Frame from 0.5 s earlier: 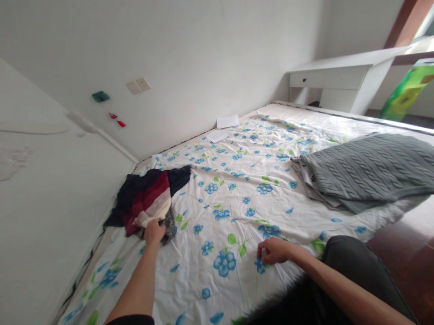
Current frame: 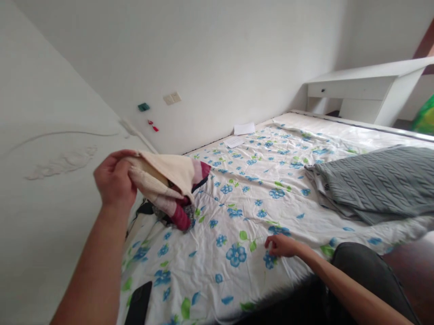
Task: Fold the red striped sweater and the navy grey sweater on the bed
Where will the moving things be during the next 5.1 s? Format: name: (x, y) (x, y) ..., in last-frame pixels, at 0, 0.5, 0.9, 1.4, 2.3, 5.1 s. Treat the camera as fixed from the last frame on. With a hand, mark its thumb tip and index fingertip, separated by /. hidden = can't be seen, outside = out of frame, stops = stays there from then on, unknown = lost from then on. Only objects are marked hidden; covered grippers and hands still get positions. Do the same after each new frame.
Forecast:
red, cream and navy striped sweater: (170, 182) (244, 253) (243, 251) (237, 258) (245, 256) (238, 234)
left hand: (133, 164)/(134, 154) (221, 263)/(217, 258) (240, 276)/(235, 273) (196, 269)/(199, 269) (211, 262)/(209, 248) (190, 217)/(186, 218)
right hand: (273, 257)/(266, 251) (270, 271)/(273, 260) (262, 269)/(267, 270) (283, 228)/(283, 227) (277, 240)/(275, 240) (284, 187)/(286, 186)

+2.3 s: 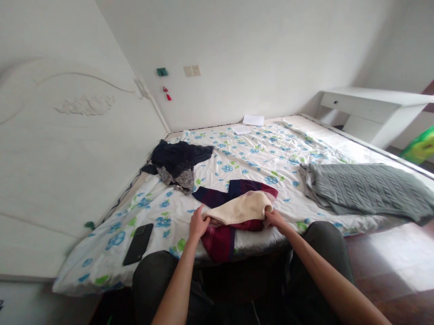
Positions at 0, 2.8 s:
red, cream and navy striped sweater: (237, 212) (235, 200)
left hand: (205, 218)/(204, 207) (194, 179)/(190, 180)
right hand: (263, 211)/(260, 212) (278, 173)/(280, 173)

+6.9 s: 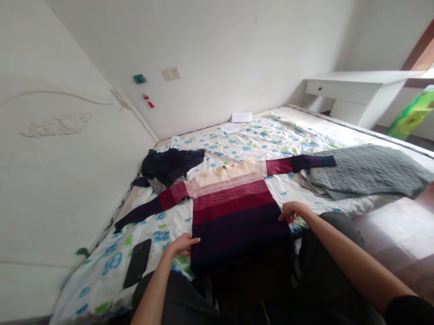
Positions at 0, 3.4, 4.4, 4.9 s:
left hand: (203, 242)/(194, 243) (200, 240)/(195, 242) (203, 211)/(204, 202) (204, 211)/(204, 204)

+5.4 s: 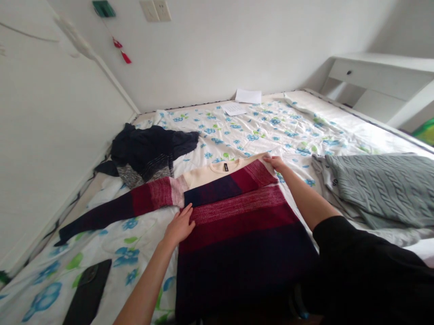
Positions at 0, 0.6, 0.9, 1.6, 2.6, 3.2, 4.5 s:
red, cream and navy striped sweater: (236, 219) (238, 219) (238, 218) (239, 219) (242, 223) (242, 231) (241, 227)
left hand: (191, 220)/(193, 209) (192, 219)/(195, 208) (192, 219)/(195, 207) (194, 220)/(194, 208) (192, 235)/(189, 228) (192, 300)/(170, 310) (211, 280)/(211, 282)

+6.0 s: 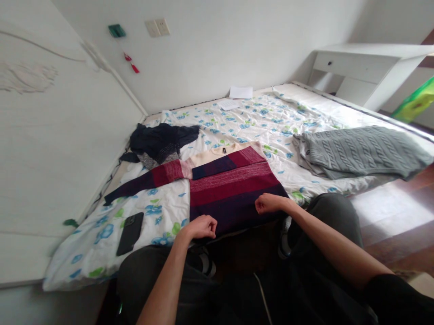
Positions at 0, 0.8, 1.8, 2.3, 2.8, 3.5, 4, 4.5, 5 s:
left hand: (213, 238)/(210, 236) (199, 209)/(187, 213) (198, 203)/(185, 207) (197, 202)/(186, 207) (199, 204)/(188, 206) (157, 178)/(153, 176) (140, 183)/(143, 183) (133, 169)/(135, 168) (209, 184)/(211, 178)
right hand: (262, 211)/(260, 214) (275, 196)/(283, 192) (260, 149)/(259, 150) (253, 146)/(257, 147) (257, 159)/(265, 160) (263, 167)/(265, 167) (255, 174)/(255, 173) (255, 174)/(254, 174) (259, 176)/(257, 175)

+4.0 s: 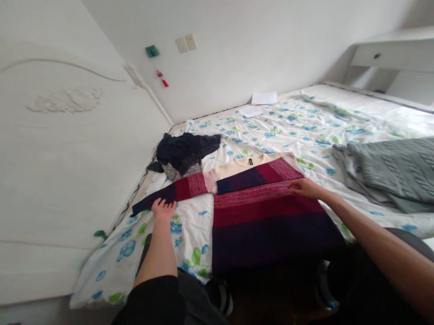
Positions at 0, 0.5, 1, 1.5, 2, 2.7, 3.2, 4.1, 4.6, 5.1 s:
left hand: (165, 195)/(168, 194) (159, 181)/(161, 180) (237, 205)/(237, 195) (226, 196)/(230, 191) (222, 193)/(221, 188) (222, 170)/(224, 166) (212, 170)/(210, 170) (221, 182)/(222, 180) unknown
right hand: (289, 192)/(288, 190) (289, 193)/(286, 192) (294, 195)/(290, 193) (303, 174)/(304, 171) (302, 153)/(298, 151) (292, 170)/(296, 172) (295, 159)/(293, 161) (299, 174)/(295, 172) stops

